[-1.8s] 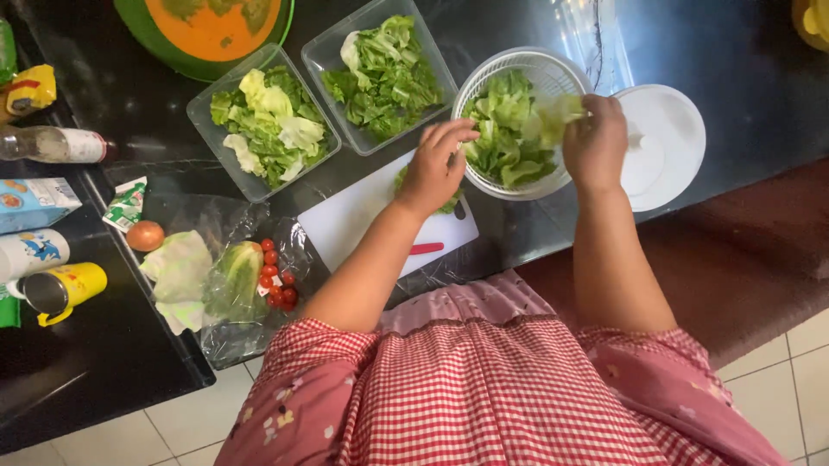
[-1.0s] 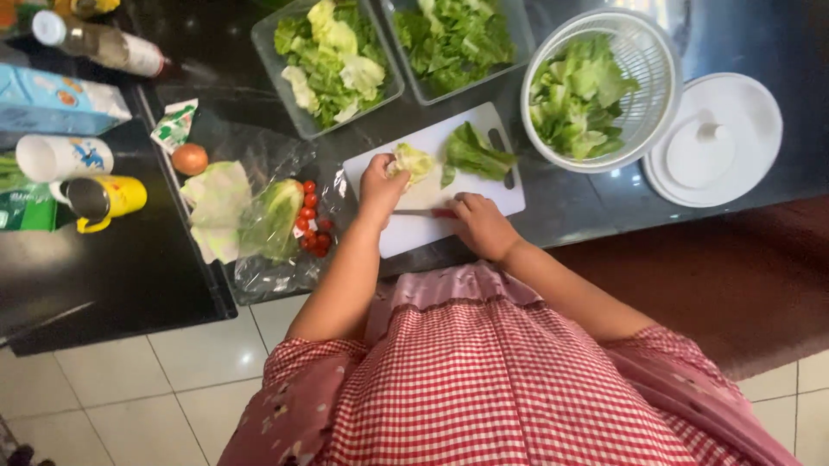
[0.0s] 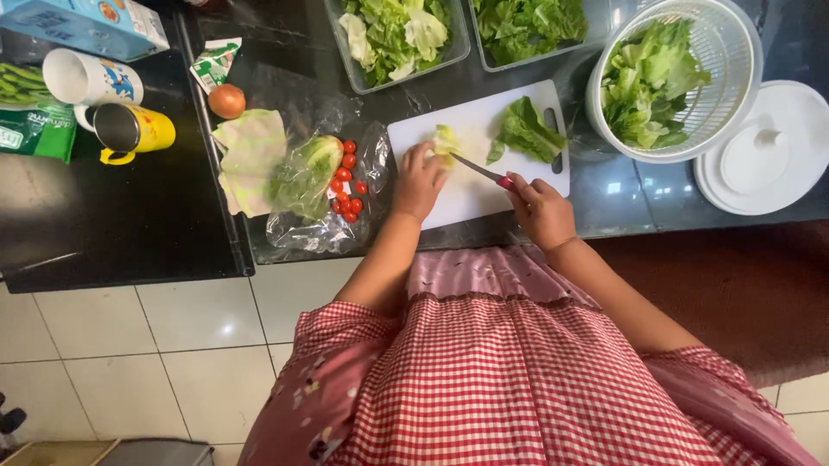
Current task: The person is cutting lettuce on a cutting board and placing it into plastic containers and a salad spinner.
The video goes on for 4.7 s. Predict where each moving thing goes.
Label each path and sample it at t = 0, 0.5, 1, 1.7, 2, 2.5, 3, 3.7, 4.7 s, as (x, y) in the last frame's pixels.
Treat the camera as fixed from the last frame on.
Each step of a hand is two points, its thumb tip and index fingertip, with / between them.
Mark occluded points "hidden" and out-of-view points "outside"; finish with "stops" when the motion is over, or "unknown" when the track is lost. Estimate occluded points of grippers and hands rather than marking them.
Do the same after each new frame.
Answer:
red-handled knife: (497, 177) (486, 173) (480, 169) (502, 185) (510, 180) stops
pale yellow lettuce heart piece: (444, 145) (446, 149) (458, 146) (463, 104) hidden hidden hidden hidden hidden
left hand: (444, 174)/(441, 159) (437, 173)/(442, 163) (455, 173)/(469, 130) (458, 128)/(463, 93) (540, 37)/outside (620, 93)/(647, 80) (629, 86)/(651, 77) (627, 83)/(641, 81) (568, 13)/outside
right hand: (511, 193)/(509, 174) (504, 191)/(486, 170) (495, 183)/(477, 158) (531, 201)/(514, 185) (592, 151)/(595, 136) (676, 101)/(676, 81) (718, 106)/(728, 66) (745, 101)/(778, 63) (722, 91)/(759, 51)

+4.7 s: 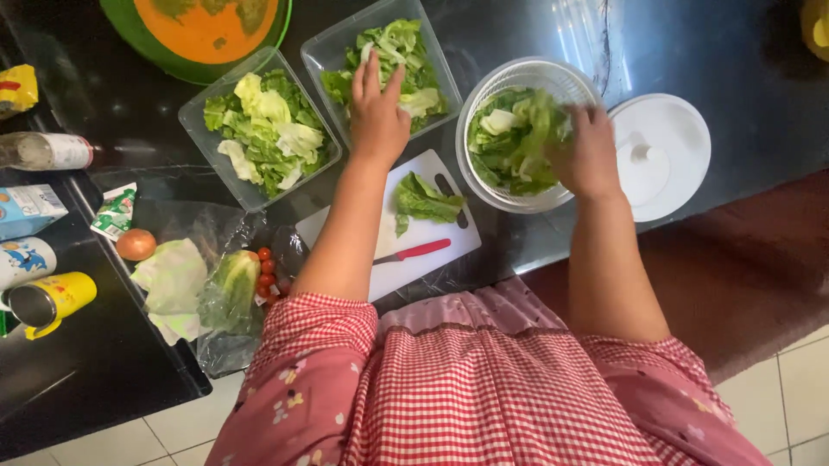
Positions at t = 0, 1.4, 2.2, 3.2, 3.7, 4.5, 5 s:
dark green lettuce leaves: (426, 199) (437, 185) stops
romaine leaf with white rib: hidden hidden hidden (417, 149) (433, 152) (350, 217) (349, 223)
ruffled green lettuce leaf: (541, 132) (543, 123) (607, 140) (532, 148) (533, 146) (533, 143) (572, 145)
left hand: (399, 112)/(405, 71) (421, 165)/(436, 149) (533, 132)/(542, 125) (420, 151)/(399, 118) (422, 171)/(408, 129) (351, 210)/(343, 197) (351, 229)/(335, 209)
right hand: (549, 145)/(563, 108) (559, 133)/(561, 124) (595, 145)/(600, 140) (523, 154)/(558, 108) (521, 128)/(531, 84) (541, 151)/(542, 140) (568, 154)/(568, 149)

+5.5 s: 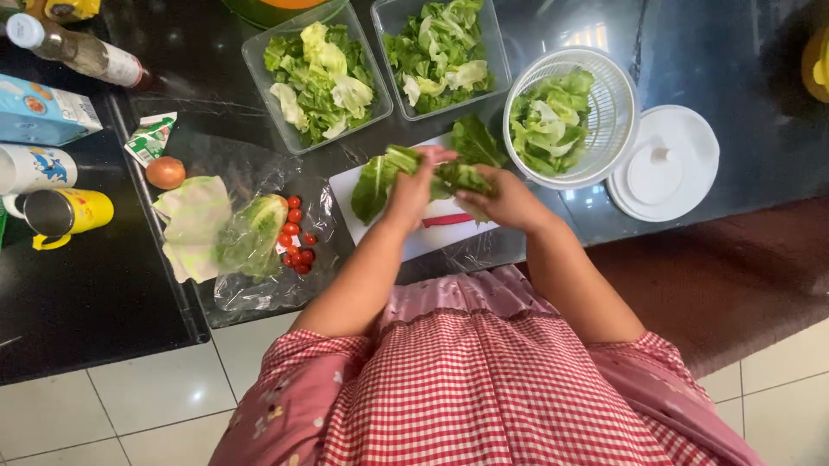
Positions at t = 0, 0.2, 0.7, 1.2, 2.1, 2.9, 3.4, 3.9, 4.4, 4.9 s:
romaine leaf with white rib: (372, 189) (381, 177) (376, 172) (376, 172) (376, 172) (376, 172) (391, 189) (381, 185) (374, 203) (388, 199)
ruffled green lettuce leaf: (456, 176) (490, 169) (479, 171) (467, 60) (442, 45) (442, 45) (442, 45) hidden hidden hidden
green romaine leaf: hidden hidden hidden hidden hidden (561, 143) (595, 131) (497, 163) (389, 200) (402, 208)
left hand: (437, 153)/(445, 150) (391, 156)/(373, 148) (446, 177)/(433, 151) (447, 69)/(446, 55) (439, 60)/(425, 37) (382, 153)/(383, 137) (370, 173)/(369, 158) (378, 199)/(362, 171) (382, 220)/(364, 198) (389, 214)/(375, 185)
right hand: (460, 201)/(459, 181) (481, 180)/(476, 178) (495, 169)/(471, 169) (471, 62)/(466, 57) (600, 134)/(603, 118) (543, 177)/(572, 141) (597, 150)/(610, 129) (511, 188)/(513, 163) (400, 227)/(397, 189) (464, 234)/(457, 223)

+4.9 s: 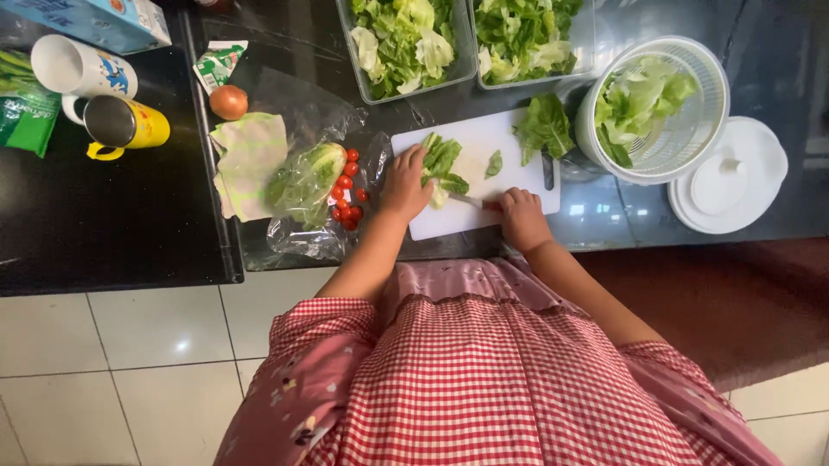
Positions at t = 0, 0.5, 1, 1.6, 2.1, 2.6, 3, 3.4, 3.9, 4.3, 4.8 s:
red-handled knife: (484, 205) (528, 208) (527, 209) (495, 200) (493, 192) (506, 194) (520, 188) (555, 204) (524, 202) (473, 182) (478, 180)
romaine leaf with white rib: (439, 164) (424, 154) (419, 160) (441, 157) (430, 159) (430, 159) (430, 159) (430, 159) (448, 157) stops
green romaine leaf: (447, 177) (438, 174) (429, 169) (446, 162) (439, 172) (439, 172) (439, 172) (445, 169) (455, 165) hidden hidden
small green lettuce scrap: hidden hidden hidden hidden hidden (375, 37) (436, 83) (521, 135) hidden hidden hidden
left hand: (432, 182)/(424, 149) (462, 190)/(462, 185) (374, 56)/(381, 35) (425, 177)/(431, 147) (385, 63)/(388, 32) (378, 36)/(374, 36) (429, 89)/(426, 78) (513, 139)/(513, 127) (463, 186)/(444, 139) (425, 172)/(431, 156) (453, 201)/(434, 157)
right hand: (503, 214)/(498, 203) (536, 220)/(540, 210) (531, 223)/(536, 214) (504, 212)/(506, 205) (503, 205)/(503, 196) (515, 208)/(515, 203) (525, 202)/(523, 198) (557, 220)/(555, 215) (529, 215)/(529, 207) (479, 200)/(471, 172) (484, 194)/(482, 172)

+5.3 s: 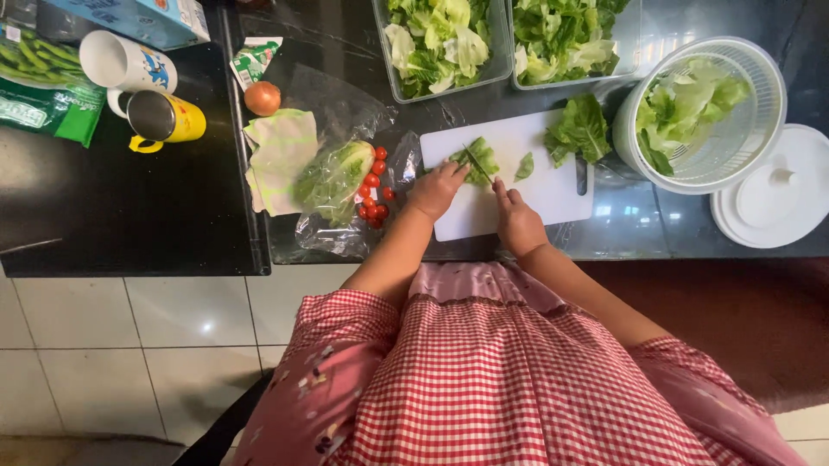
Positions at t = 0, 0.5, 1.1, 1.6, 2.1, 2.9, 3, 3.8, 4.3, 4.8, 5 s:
red-handled knife: (494, 183) (515, 215) (494, 204) (474, 186) (515, 224) (565, 223) (573, 221) (613, 214) (703, 201) (748, 223) (749, 217)
romaine leaf with white rib: (477, 160) (479, 163) (475, 162) (477, 161) (477, 165) (460, 124) (452, 81) outside (454, 54) stops
large light green lettuce leaf: hidden hidden hidden hidden hidden hidden hidden (713, 104) (713, 104) (752, 111) (784, 54)
left hand: (454, 180)/(467, 165) (453, 180)/(462, 163) (463, 199)/(454, 181) (448, 190)/(456, 181) (450, 179)/(453, 170) (475, 122)/(470, 116) (472, 68)/(467, 60) (483, 13)/outside (664, 68)/(669, 66) (717, 125)/(729, 122) (727, 72)/(738, 60)
right hand: (506, 213)/(497, 178) (519, 248)/(520, 212) (501, 226)/(496, 195) (485, 218)/(478, 181) (520, 259)/(518, 219) (570, 246)/(569, 217) (577, 242)/(577, 215) (615, 240)/(623, 209) (686, 219)/(707, 200) (730, 236)/(749, 218) (734, 231)/(753, 213)

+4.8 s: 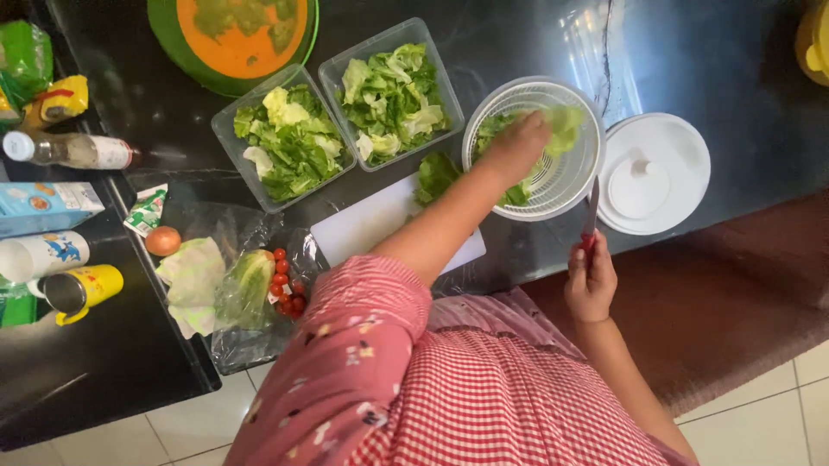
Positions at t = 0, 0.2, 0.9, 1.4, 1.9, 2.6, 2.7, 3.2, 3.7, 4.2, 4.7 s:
red-handled knife: (589, 233) (583, 230) (581, 232) (578, 232) (586, 230) (561, 203) (556, 193) (565, 187) (572, 191) (550, 186) (434, 207)
large light green lettuce leaf: (557, 128) (506, 106) (405, 72) (415, 80) (401, 85) stops
small pale lettuce leaf: hidden hidden (529, 147) (529, 147) (529, 147) (527, 151) (530, 156) (357, 78) (355, 86) stops
pale green lettuce leaf: hidden hidden hidden hidden hidden hidden hidden (507, 167) (512, 158) (411, 124) (218, 147)
left hand: (537, 147)/(546, 141) (482, 127)/(481, 117) (395, 108)/(402, 95) (388, 94)/(400, 64) (479, 117)/(486, 104) (525, 162)/(525, 162) (526, 183)/(524, 164) (364, 99)/(364, 89) (518, 170)/(517, 164) (416, 163)/(404, 136) (254, 170)/(228, 140)
right hand: (578, 250)/(589, 228) (576, 246)/(585, 225) (573, 251)/(582, 227) (570, 251)/(578, 227) (580, 249)/(589, 225) (555, 225)/(565, 203) (552, 212)/(561, 189) (558, 209)/(569, 186) (568, 214)/(577, 189) (541, 207)/(548, 183) (439, 226)/(434, 203)

